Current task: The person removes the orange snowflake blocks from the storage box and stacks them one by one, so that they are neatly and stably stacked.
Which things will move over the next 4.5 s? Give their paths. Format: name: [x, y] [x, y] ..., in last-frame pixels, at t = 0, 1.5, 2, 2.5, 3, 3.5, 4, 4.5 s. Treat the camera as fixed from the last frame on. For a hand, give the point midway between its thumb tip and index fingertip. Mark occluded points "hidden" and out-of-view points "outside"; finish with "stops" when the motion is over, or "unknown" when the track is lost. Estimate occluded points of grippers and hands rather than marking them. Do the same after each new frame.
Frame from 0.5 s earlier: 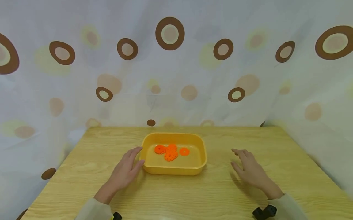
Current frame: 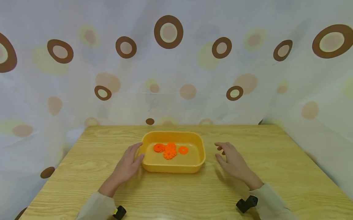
right hand: [218, 148] [187, 137] [183, 141] [184, 149] [185, 148] [186, 151] [184, 152] [184, 149]

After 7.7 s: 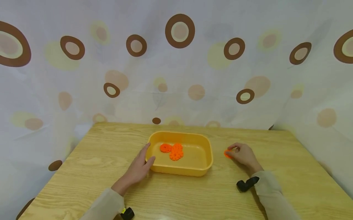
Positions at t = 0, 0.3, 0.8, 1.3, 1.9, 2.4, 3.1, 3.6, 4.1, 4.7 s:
right hand: [229, 149] [228, 149] [228, 146] [228, 141] [221, 134] [214, 132] [202, 131] [194, 133] [187, 135] [181, 141]

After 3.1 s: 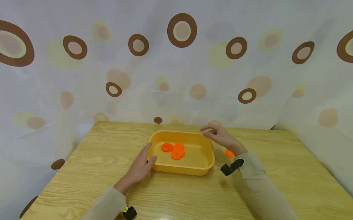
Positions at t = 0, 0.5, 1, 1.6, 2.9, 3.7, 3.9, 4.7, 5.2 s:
right hand: [204, 131] [196, 133] [189, 134] [183, 141] [177, 152] [180, 152] [180, 152] [181, 152] [182, 150]

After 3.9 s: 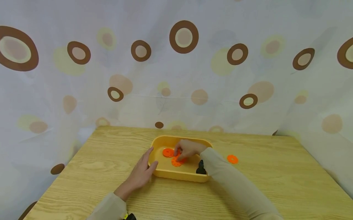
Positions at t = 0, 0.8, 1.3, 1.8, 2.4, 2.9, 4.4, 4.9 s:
orange snowflake block: [176, 162] [176, 159] [175, 158] [174, 157] [172, 149] [180, 145] [197, 143] [208, 144]
right hand: [181, 157] [182, 156] [183, 155] [180, 152] [179, 147] [187, 144] [202, 141] [213, 143]

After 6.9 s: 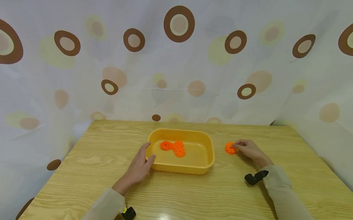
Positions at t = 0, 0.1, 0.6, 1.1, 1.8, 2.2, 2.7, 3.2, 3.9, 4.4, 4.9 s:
right hand: [234, 145] [234, 145] [235, 146] [236, 143] [229, 137] [222, 134] [213, 130] [206, 128] [198, 126] [190, 128] [183, 137]

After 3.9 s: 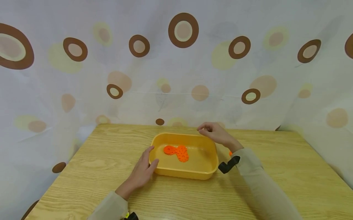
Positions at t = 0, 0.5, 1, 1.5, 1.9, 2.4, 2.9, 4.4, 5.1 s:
orange snowflake block: [183, 158] [183, 158] [183, 158] [183, 158] [183, 158] [182, 158] [183, 159] [182, 153] [187, 143]
right hand: [201, 131] [194, 132] [186, 142] [184, 148] [185, 153] [186, 155] [188, 156] [186, 148] [191, 140]

